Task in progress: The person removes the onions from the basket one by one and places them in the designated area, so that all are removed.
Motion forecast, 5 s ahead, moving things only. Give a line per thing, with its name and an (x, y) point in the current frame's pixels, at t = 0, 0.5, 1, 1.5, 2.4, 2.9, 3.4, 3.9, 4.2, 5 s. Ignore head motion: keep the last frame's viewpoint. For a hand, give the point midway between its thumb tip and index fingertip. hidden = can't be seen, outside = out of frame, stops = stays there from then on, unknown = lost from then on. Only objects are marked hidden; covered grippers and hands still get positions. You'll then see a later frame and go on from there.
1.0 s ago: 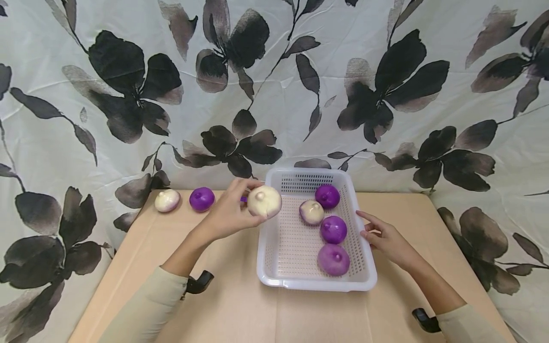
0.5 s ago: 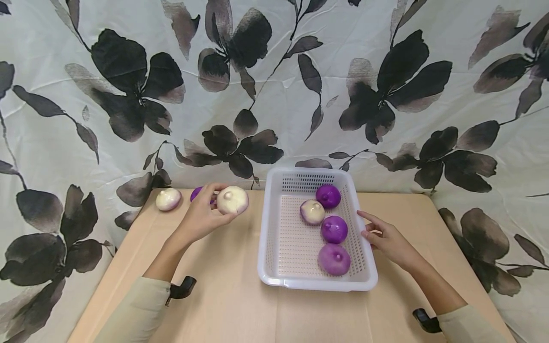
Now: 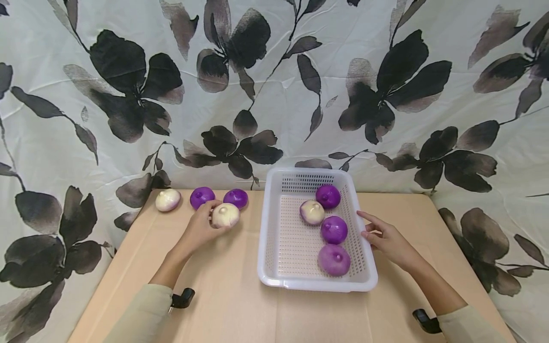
white onion with purple tinge: (226, 215) (228, 223) stops
left hand: (222, 216) (224, 223) (225, 224) (226, 224) (228, 211) (259, 190) (292, 181) (310, 188) (314, 195) (314, 209)

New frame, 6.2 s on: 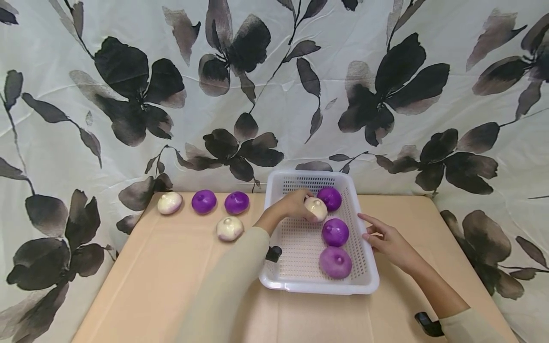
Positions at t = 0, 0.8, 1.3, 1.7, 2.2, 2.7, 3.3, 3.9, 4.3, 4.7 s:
white onion with purple tinge: (316, 209) (311, 190) (290, 181) (259, 179) (224, 190) (199, 209) (194, 225) stops
left hand: (315, 209) (311, 190) (289, 180) (256, 181) (221, 190) (193, 209) (189, 224) stops

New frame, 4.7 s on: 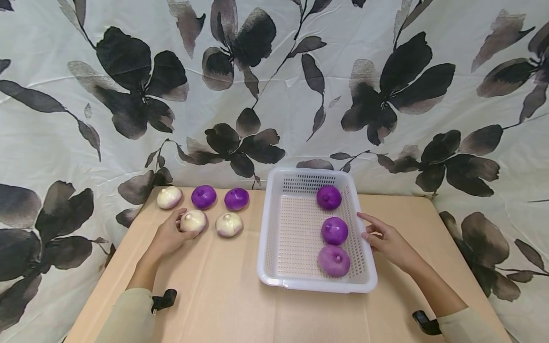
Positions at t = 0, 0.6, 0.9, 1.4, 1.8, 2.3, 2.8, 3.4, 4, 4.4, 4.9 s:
dark purple onion: (329, 197) (329, 197) (329, 197) (329, 197) (329, 197) (329, 197) (329, 197) (330, 196) (329, 196) (328, 190) (325, 185)
left hand: (188, 220) (186, 219) (185, 215) (203, 200) (236, 186) (288, 176) (320, 181) (326, 194) (327, 196) (327, 188) (324, 182)

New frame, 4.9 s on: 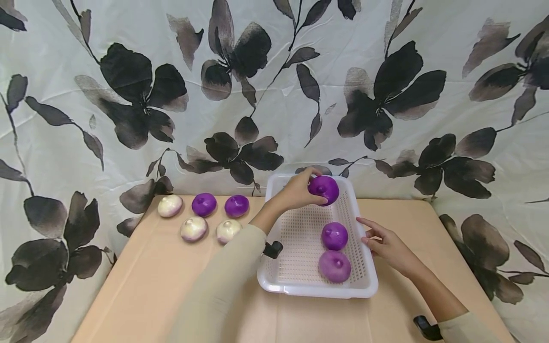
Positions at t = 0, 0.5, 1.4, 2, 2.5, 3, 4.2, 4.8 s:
dark purple onion: (323, 191) (301, 192) (233, 199) (171, 212) (160, 228) (160, 231) hidden (161, 232)
left hand: (322, 188) (300, 189) (229, 197) (163, 209) (152, 224) (151, 227) (187, 196) (258, 186)

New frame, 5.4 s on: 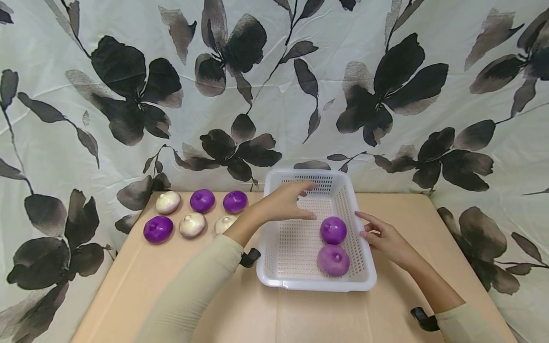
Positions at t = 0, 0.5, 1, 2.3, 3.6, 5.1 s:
bright purple onion: (333, 231) (333, 231) (334, 231) (328, 217) (252, 219) (216, 262)
left hand: (315, 201) (329, 216) (334, 228) (329, 216) (253, 216) (216, 261)

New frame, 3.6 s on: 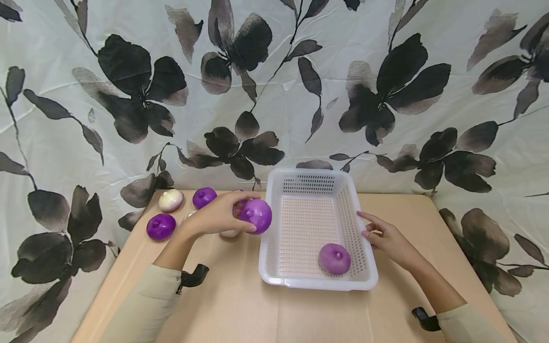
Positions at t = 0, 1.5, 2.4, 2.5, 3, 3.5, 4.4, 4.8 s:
bright purple onion: (256, 216) (219, 259) stops
left hand: (257, 214) (219, 258) (220, 260) (219, 259) (217, 250) (250, 227) (328, 233) (337, 243)

